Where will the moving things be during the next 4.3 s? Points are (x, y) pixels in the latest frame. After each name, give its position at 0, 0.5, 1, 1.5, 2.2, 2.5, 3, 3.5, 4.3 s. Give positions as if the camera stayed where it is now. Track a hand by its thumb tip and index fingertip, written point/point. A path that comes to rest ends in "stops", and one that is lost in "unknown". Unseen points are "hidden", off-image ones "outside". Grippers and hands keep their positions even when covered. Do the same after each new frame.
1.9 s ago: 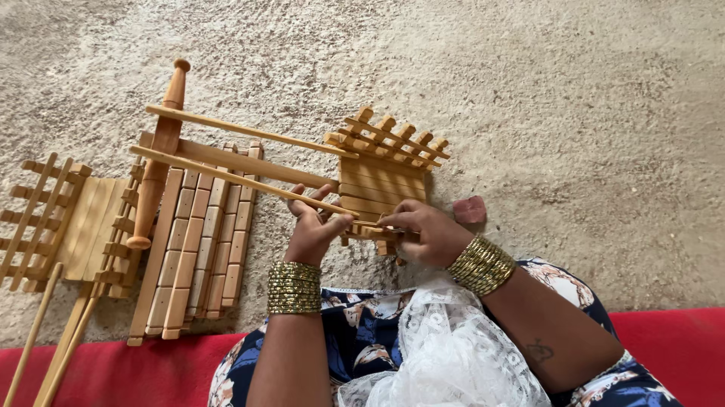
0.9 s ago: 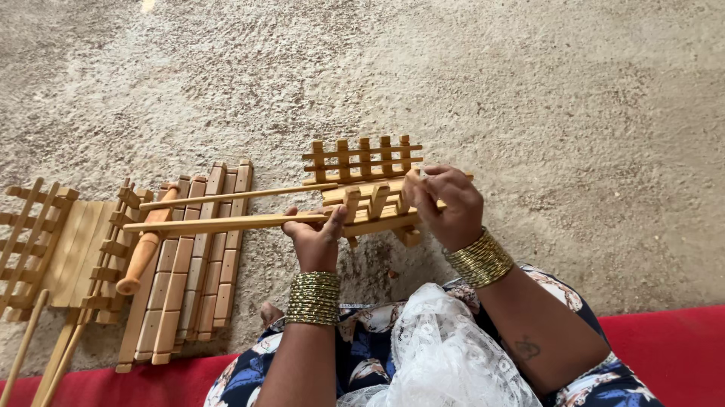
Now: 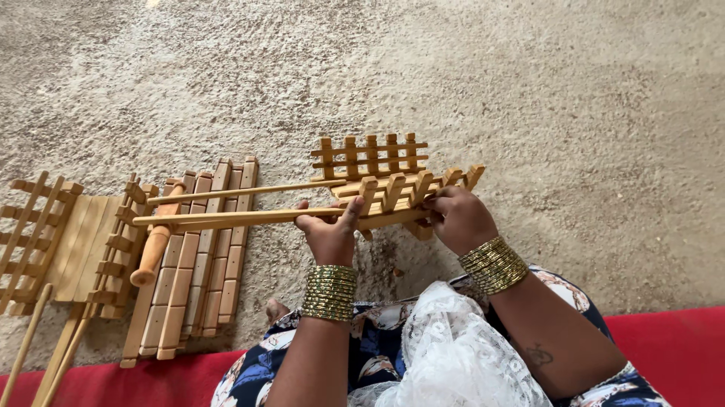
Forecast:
small piece of sandpaper: hidden hidden hidden hidden hidden hidden (378, 213) (471, 145) (449, 179)
left hand: (358, 200)/(308, 198) (354, 202)/(306, 205) (367, 209)/(308, 199) (357, 209)/(307, 206) (346, 204)/(298, 208) stops
right hand: (430, 213)/(430, 209) (404, 219)/(401, 214) (405, 218)/(405, 215) (402, 216)/(400, 219) (432, 190)/(419, 192) (389, 206)/(385, 210) (382, 216)/(377, 219) (471, 156)/(470, 151) (459, 187)/(449, 180)

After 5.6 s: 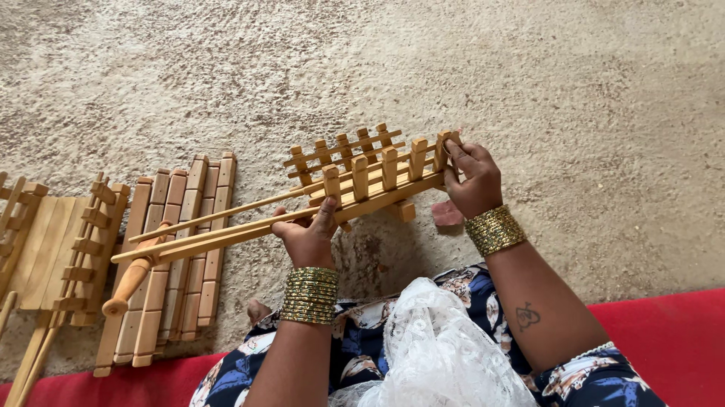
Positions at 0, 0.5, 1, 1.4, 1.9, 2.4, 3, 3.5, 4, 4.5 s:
small piece of sandpaper: (452, 140) (451, 141) (452, 135) (453, 149) (436, 163) (418, 177) (392, 194) (416, 186) (439, 179) (403, 188)
right hand: (447, 166)/(448, 141) (445, 153)/(447, 145) (449, 154)/(446, 143) (459, 162)/(453, 154) (452, 178)/(441, 172) (428, 191)/(418, 188) (402, 203)/(390, 202) (370, 203)/(365, 204) (453, 182)/(442, 174) (411, 202)/(405, 194)

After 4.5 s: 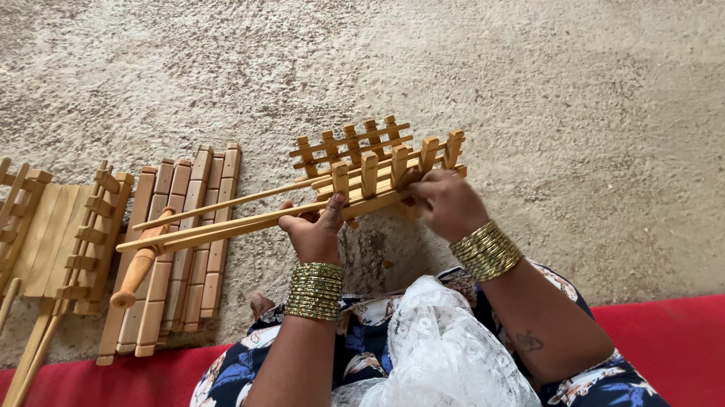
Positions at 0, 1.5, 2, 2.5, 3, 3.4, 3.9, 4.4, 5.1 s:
small piece of sandpaper: (409, 184) hidden (448, 188) (419, 196) (387, 205) (359, 214) hidden hidden hidden
left hand: (339, 196)/(290, 197) (341, 197)/(296, 200) (343, 197)/(298, 201) (343, 196)/(300, 202) (342, 199)/(300, 204) (342, 194)/(307, 203) (348, 194)/(310, 207) (359, 204)/(317, 209) (347, 206)/(304, 207)
right hand: (417, 199)/(410, 190) (444, 182)/(443, 184) (451, 181)/(447, 180) (445, 186)/(431, 176) (396, 192)/(391, 195) (366, 222)/(364, 214) (373, 215)/(371, 208) (384, 208)/(383, 205) (407, 198)/(405, 198)

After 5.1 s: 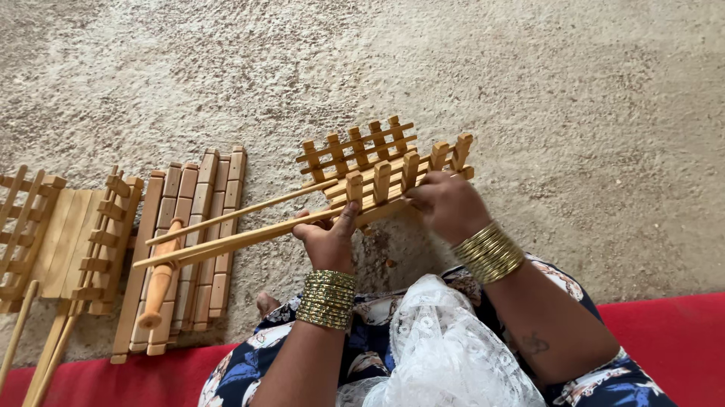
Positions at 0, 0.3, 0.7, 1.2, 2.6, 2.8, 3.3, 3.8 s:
small piece of sandpaper: hidden hidden hidden (410, 209) (412, 173) (414, 172) (420, 170) hidden
left hand: (351, 206)/(309, 208) (360, 208)/(311, 201) (361, 213)/(309, 200) (358, 218)/(308, 193) (339, 223)/(300, 202) (341, 224)/(302, 203) (338, 219)/(305, 205) (347, 220)/(313, 204)
right hand: (411, 197)/(410, 197) (437, 196)/(434, 196) (462, 175)/(451, 173) (413, 211)/(412, 211) (404, 188)/(406, 180) (375, 187)/(373, 180) (410, 174)/(415, 172) (390, 170)/(389, 167)

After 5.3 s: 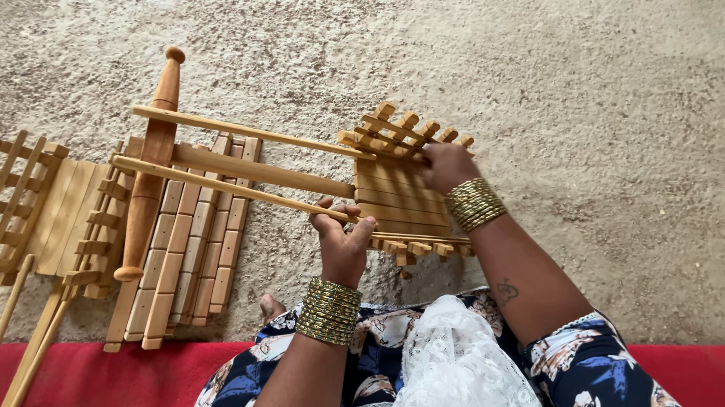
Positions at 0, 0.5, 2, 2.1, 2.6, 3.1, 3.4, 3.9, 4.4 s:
small piece of sandpaper: hidden hidden (421, 133) (414, 140) (373, 175) hidden hidden hidden (440, 169)
left hand: (369, 220)/(334, 199) (367, 221)/(333, 201) (350, 220)/(320, 205) (351, 221)/(319, 205) (357, 221)/(322, 204) (375, 223)/(337, 198) (371, 223)/(332, 198) (364, 221)/(329, 200) (385, 219)/(335, 180)
right hand: (422, 167)/(422, 162) (446, 157)/(446, 152) (425, 137)/(422, 133) (439, 137)/(436, 138) (382, 195)/(377, 186) (410, 189)/(408, 180) (383, 198)/(377, 191) (389, 206)/(386, 197) (443, 182)/(440, 170)

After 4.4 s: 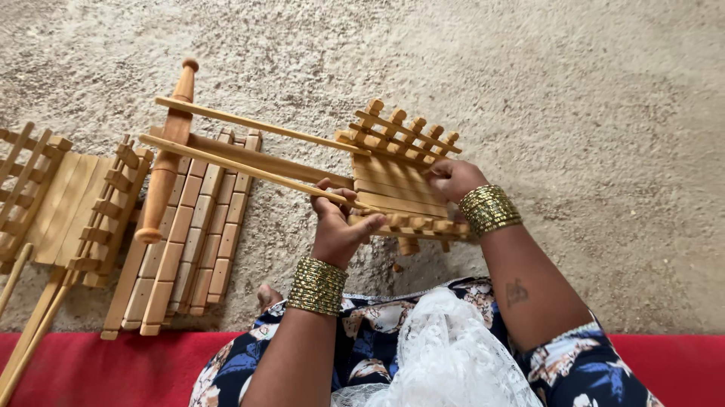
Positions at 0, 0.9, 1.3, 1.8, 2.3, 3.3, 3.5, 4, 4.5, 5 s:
wooden toy bullock cart: (365, 183) (363, 178) (343, 181) (337, 195) (348, 193) (344, 194) (342, 195) (345, 192) (351, 192) (354, 192)
small piece of sandpaper: (431, 172) (399, 207) (385, 222) (384, 225) (392, 224) hidden hidden hidden (412, 141) (390, 151)
left hand: (378, 216)/(330, 179) (377, 202)/(332, 172) (329, 202)/(303, 189) (320, 227)/(299, 216) (329, 221)/(296, 210) (408, 242)/(375, 210) (397, 232)/(368, 197) (381, 227)/(352, 192) (384, 231)/(359, 198) (389, 229)/(363, 196)
right hand: (433, 184)/(430, 173) (423, 205)/(403, 197) (396, 227)/(377, 215) (396, 227)/(387, 221) (402, 225)/(395, 216) (417, 189)/(415, 185) (384, 209)/(375, 209) (399, 201)/(393, 198) (416, 143)/(413, 137) (384, 154)/(388, 158)

